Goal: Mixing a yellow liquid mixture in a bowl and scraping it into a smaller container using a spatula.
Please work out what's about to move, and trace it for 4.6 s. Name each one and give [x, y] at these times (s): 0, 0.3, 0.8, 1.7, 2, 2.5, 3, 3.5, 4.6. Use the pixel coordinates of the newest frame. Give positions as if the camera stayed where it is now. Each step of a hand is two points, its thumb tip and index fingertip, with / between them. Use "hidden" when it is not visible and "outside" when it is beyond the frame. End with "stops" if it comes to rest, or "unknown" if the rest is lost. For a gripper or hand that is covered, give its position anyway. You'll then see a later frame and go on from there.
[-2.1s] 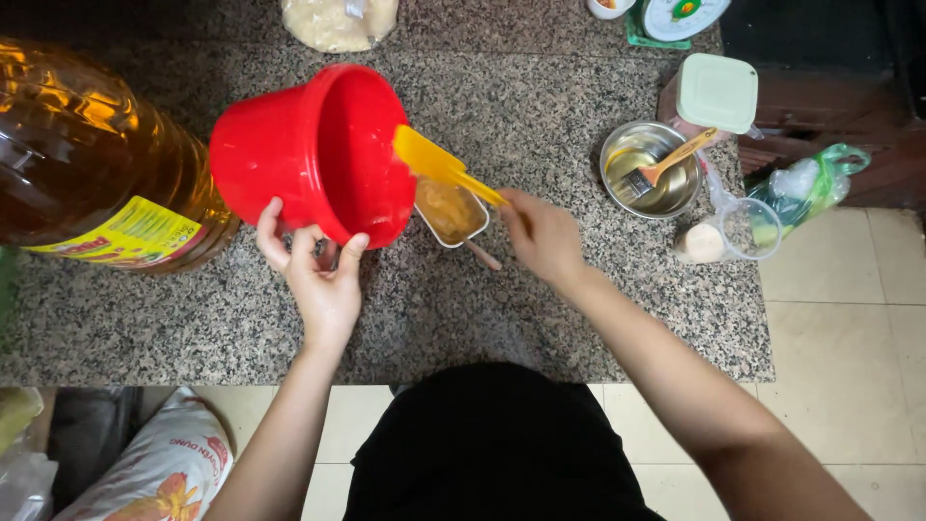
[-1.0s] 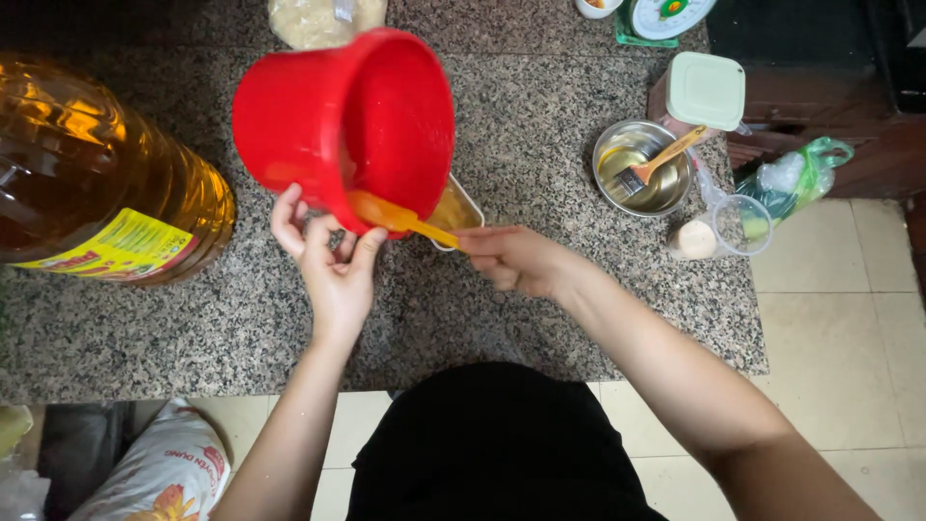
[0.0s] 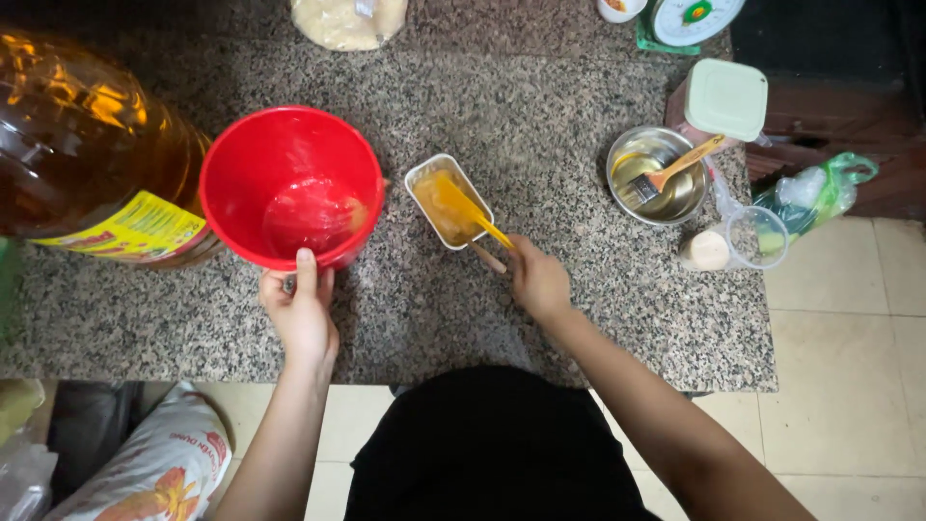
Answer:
red plastic bowl: [292, 188] [327, 151] [321, 116] [295, 197] [304, 198] [335, 206] [336, 204] [329, 190] [349, 197]
yellow spatula: [475, 214] [474, 198] [465, 190] [475, 210] [487, 203] [382, 211] [339, 176] [345, 213] [340, 214]
left hand: [302, 253]/[299, 261] [324, 229]/[308, 230] [358, 212]/[326, 209] [278, 270]/[287, 279] [275, 268]/[279, 267] [312, 265]/[300, 258] [282, 256]/[276, 241] [269, 247]/[263, 228] [289, 246]/[284, 225]
right hand: [513, 253]/[508, 238] [519, 216]/[525, 217] [508, 204]/[504, 201] [510, 257]/[508, 240] [519, 248]/[515, 240] [434, 226]/[415, 202] [379, 206]/[376, 196] [373, 214]/[374, 217] [366, 230]/[367, 220]

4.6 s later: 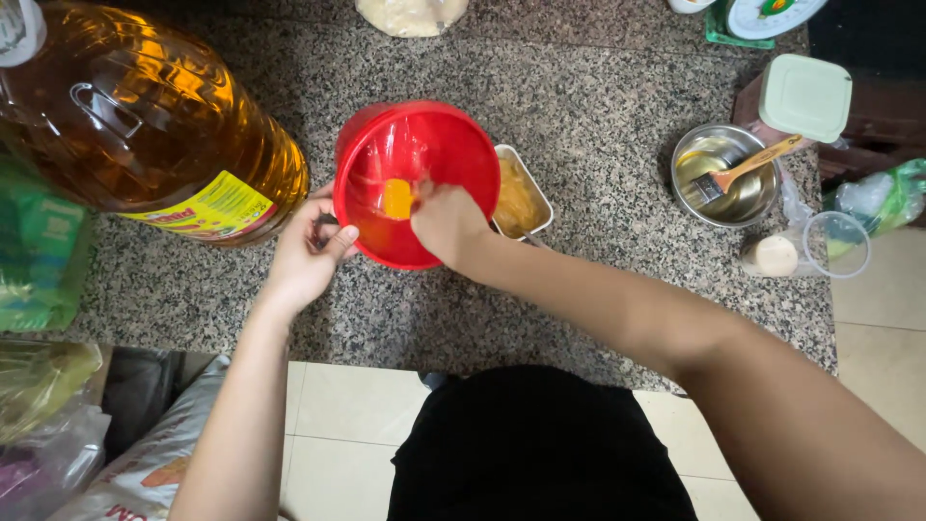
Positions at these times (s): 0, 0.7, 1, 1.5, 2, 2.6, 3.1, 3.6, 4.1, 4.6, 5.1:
red plastic bowl: [415, 182] [414, 184] [414, 185] [416, 184] [409, 184] [391, 180] [360, 186] [369, 193] [371, 189] [383, 187] [395, 182]
yellow spatula: [402, 200] [405, 201] [410, 201] [422, 179] [408, 198] [380, 204] [492, 175] [541, 195] [542, 201] [546, 197] [561, 188]
left hand: [355, 230]/[351, 208] [359, 232]/[353, 221] [362, 233]/[355, 221] [370, 235]/[362, 223] [366, 245]/[358, 235] [385, 258]/[373, 248] [361, 257]/[362, 259] [383, 263]/[387, 273] [372, 258]/[366, 270] [353, 255]/[358, 260] [371, 249]/[362, 245]
right hand: [427, 217]/[428, 207] [434, 217]/[434, 219] [451, 210]/[453, 213] [457, 183]/[463, 181] [441, 206]/[441, 209] [408, 218]/[390, 207] [540, 209]/[530, 195] [586, 236]/[576, 209] [582, 248]/[572, 217] [583, 241]/[576, 215] [576, 229]/[570, 212]

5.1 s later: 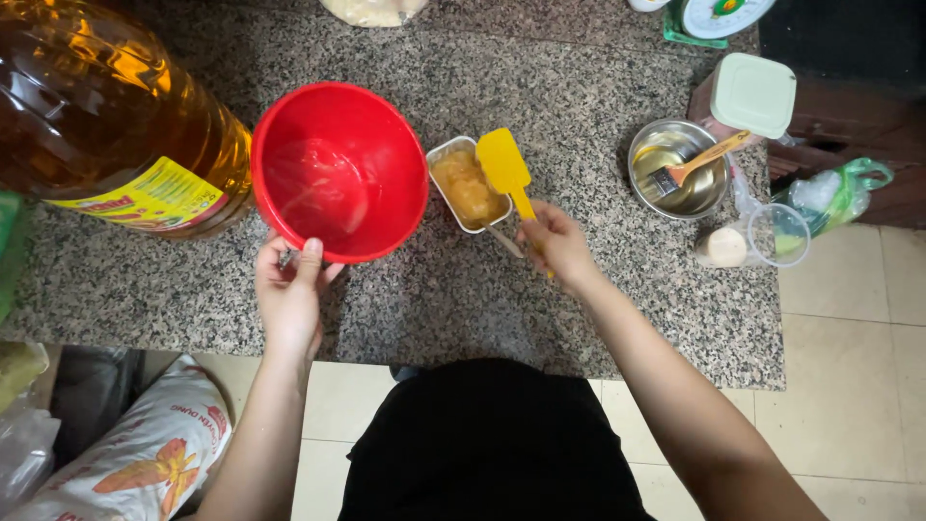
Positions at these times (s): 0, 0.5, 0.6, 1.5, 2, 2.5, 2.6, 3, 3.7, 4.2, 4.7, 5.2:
red plastic bowl: [339, 172] [352, 186] [359, 193] [350, 190] [352, 190] [348, 187] [354, 178] [356, 167] [336, 169] [345, 170] [348, 175] [354, 178]
yellow spatula: [514, 181] [385, 217] [374, 187] [339, 217] [317, 200] [334, 157] [334, 151] [363, 153] [518, 201] [513, 200] [515, 203] [481, 157]
left hand: [313, 241]/[305, 237] [316, 251]/[306, 245] [318, 253]/[308, 245] [302, 251]/[296, 238] [305, 252]/[298, 241] [313, 253]/[305, 244] [320, 249]/[311, 240] [330, 239]/[320, 233] [318, 238]/[311, 239] [325, 243]/[320, 244] [331, 244]/[323, 246] [333, 251]/[322, 250]
right hand: [528, 222]/[523, 205] [441, 236]/[420, 222] [419, 205]/[412, 201] [372, 213]/[373, 212] [334, 215]/[328, 213] [340, 170]/[334, 165] [345, 172]/[340, 157] [383, 190]/[378, 167] [555, 243]/[546, 214] [552, 251]/[541, 218] [549, 244]/[540, 217] [519, 212]/[509, 187]

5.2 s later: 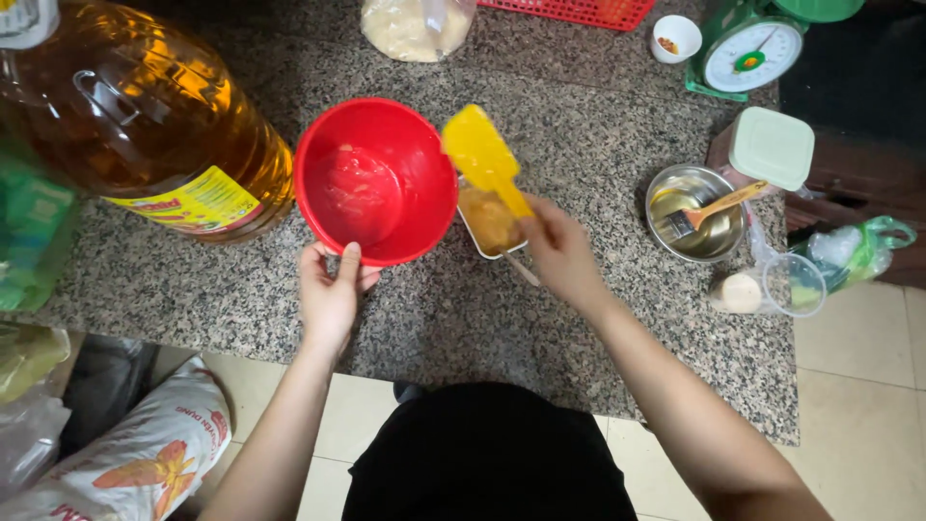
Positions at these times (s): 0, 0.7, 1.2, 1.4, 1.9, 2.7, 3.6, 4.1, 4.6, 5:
red plastic bowl: [376, 182] [364, 190] [365, 194] [364, 195] [371, 185] [358, 191] [342, 202] stops
yellow spatula: [493, 169] [368, 192] [354, 175] [350, 177] [353, 171] [389, 182] [513, 233] [512, 235] [514, 237] [517, 240]
left hand: [350, 247]/[341, 246] [333, 257]/[326, 250] [329, 260]/[326, 256] [327, 260]/[327, 257] [332, 256]/[331, 250] [335, 256]/[333, 257] [320, 257]/[328, 272] [323, 260]/[328, 273] [286, 255]/[320, 257] [267, 253]/[294, 255]
right hand: [525, 222]/[518, 199] [367, 220]/[360, 215] [356, 210]/[349, 205] [347, 213]/[350, 191] [359, 207]/[356, 180] [408, 233]/[399, 203] [551, 286]/[539, 251] [549, 285]/[537, 249] stops

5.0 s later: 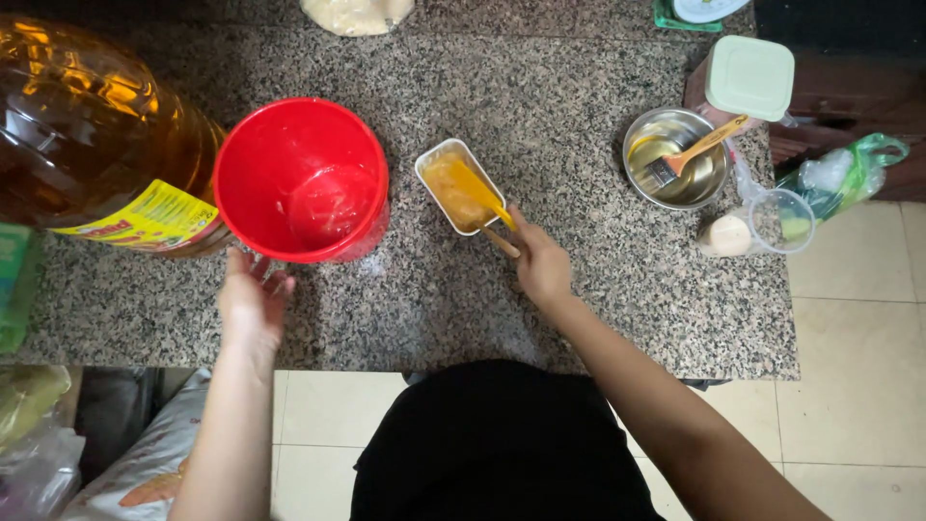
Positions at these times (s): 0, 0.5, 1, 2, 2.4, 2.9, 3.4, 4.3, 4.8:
red plastic bowl: [302, 181] [305, 182] [324, 194] [321, 207] [316, 205] [304, 215] [302, 210] [288, 191] [299, 185]
yellow spatula: [486, 198] [496, 196] [490, 149] [341, 166] [338, 219] [312, 262] [270, 247] [389, 172] [496, 202]
left hand: [226, 251]/[257, 249] [235, 229]/[246, 220] [263, 257]/[267, 253] [307, 278]/[291, 266] [309, 279]/[291, 273] [293, 297]/[277, 290] [293, 296]/[277, 289] [272, 268]/[275, 263] [287, 261]/[294, 268]
right hand: [523, 247]/[512, 207] [528, 238]/[520, 207] [516, 200]/[508, 171] [380, 189]/[360, 154] [360, 224]/[370, 231] [333, 276]/[334, 274] [284, 254]/[272, 256] [424, 220]/[415, 189] [543, 244]/[528, 214]

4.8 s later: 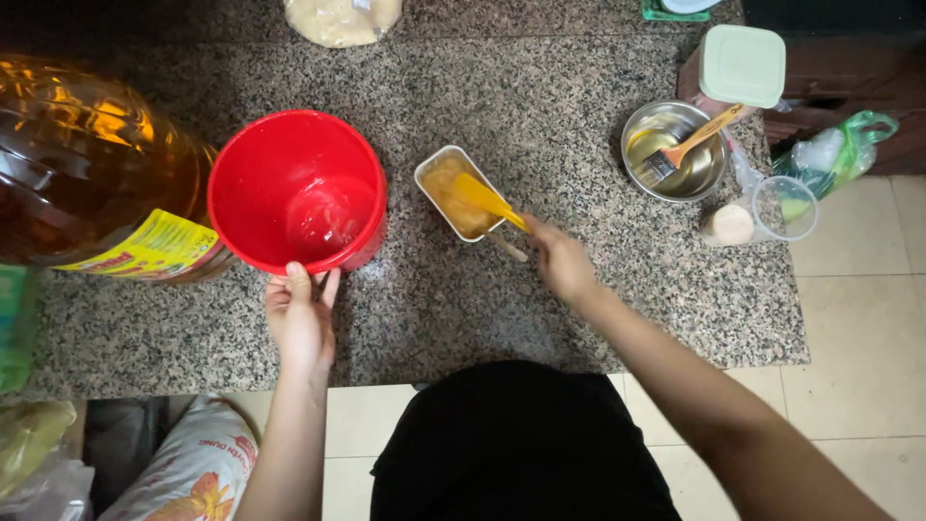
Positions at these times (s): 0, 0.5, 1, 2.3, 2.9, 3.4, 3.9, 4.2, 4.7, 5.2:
red plastic bowl: [298, 194] [297, 194] [303, 203] [330, 223] [319, 232] [334, 244] [327, 251] [324, 253] [312, 249] [304, 245]
yellow spatula: [492, 203] [489, 201] [500, 199] [356, 188] [353, 223] [348, 300] [359, 187] [394, 246] [367, 280] [386, 203]
left hand: [290, 269]/[297, 275] [330, 259]/[335, 272] [243, 262]/[251, 262] [304, 142]/[296, 163] [291, 172]/[281, 202] [277, 216]/[273, 239] [301, 200]/[292, 229] [326, 207]/[309, 234] [280, 222]/[275, 246] [297, 203]/[283, 229]
right hand: [540, 241]/[524, 212] [533, 245]/[516, 215] [533, 241]/[522, 210] [419, 203]/[384, 176] [393, 232]/[376, 217] [378, 299]/[363, 297] [421, 199]/[375, 175] [434, 246]/[414, 234] [421, 280]/[400, 280] [452, 209]/[407, 187]

